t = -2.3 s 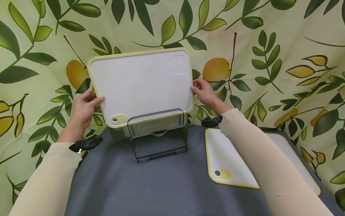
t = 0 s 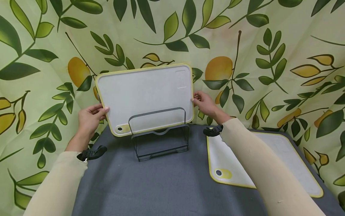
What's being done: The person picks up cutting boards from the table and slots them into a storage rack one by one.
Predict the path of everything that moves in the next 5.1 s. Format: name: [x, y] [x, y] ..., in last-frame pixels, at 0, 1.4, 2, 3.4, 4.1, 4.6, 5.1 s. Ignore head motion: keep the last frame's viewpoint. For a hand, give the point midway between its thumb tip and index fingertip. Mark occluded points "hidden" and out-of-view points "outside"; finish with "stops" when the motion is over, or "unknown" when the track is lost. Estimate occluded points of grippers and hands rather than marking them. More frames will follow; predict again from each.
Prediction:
white cutting board with yellow rim: [146, 100] [147, 107] [147, 111] stops
left hand: [107, 106] [109, 116] [110, 120] [109, 122] [156, 133] [186, 140] [203, 144]
right hand: [194, 98] [193, 106] [193, 110] [209, 131] [246, 145] [274, 153] [290, 161]

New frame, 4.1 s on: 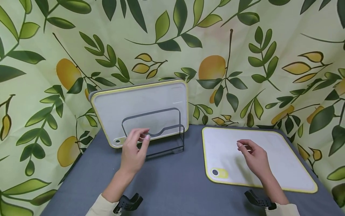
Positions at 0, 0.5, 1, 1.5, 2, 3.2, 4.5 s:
left hand: [150, 134] [180, 141] [198, 144] [203, 145] [207, 146] stops
right hand: [241, 144] [269, 151] [285, 158] [294, 163] [301, 165] [303, 169] [300, 167]

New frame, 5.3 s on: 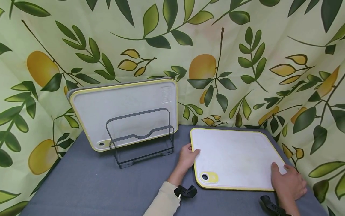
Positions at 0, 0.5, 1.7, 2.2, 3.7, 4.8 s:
right hand: [286, 167] [286, 168] [290, 168] [293, 167] [296, 171] [290, 170]

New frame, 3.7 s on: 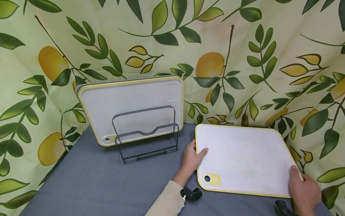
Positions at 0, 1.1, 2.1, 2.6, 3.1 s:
right hand: [304, 175] [298, 173] [295, 172] stops

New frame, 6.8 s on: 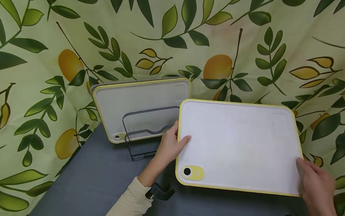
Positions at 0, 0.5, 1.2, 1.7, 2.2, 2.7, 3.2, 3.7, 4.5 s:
white yellow-rimmed cutting board with square inset: [239, 146] [224, 134] [208, 124] [194, 117] [182, 112] [169, 104] [158, 97] [151, 91] [147, 89]
left hand: [189, 130] [175, 121] [155, 112] [141, 106] [127, 103] [115, 98] [104, 93] [96, 85] [93, 85]
right hand: [308, 160] [290, 143] [264, 133] [254, 122] [240, 112] [227, 105] [217, 98] [211, 92] [207, 91]

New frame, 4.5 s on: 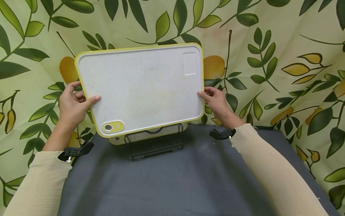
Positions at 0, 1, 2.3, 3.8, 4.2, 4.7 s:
white yellow-rimmed cutting board with square inset: [143, 91] [141, 97] [142, 103] [143, 112] [144, 116] [144, 117]
left hand: [92, 89] [93, 96] [96, 107] [99, 118] [101, 123] [102, 125]
right hand: [201, 91] [197, 96] [196, 103] [195, 114] [194, 117] [195, 119]

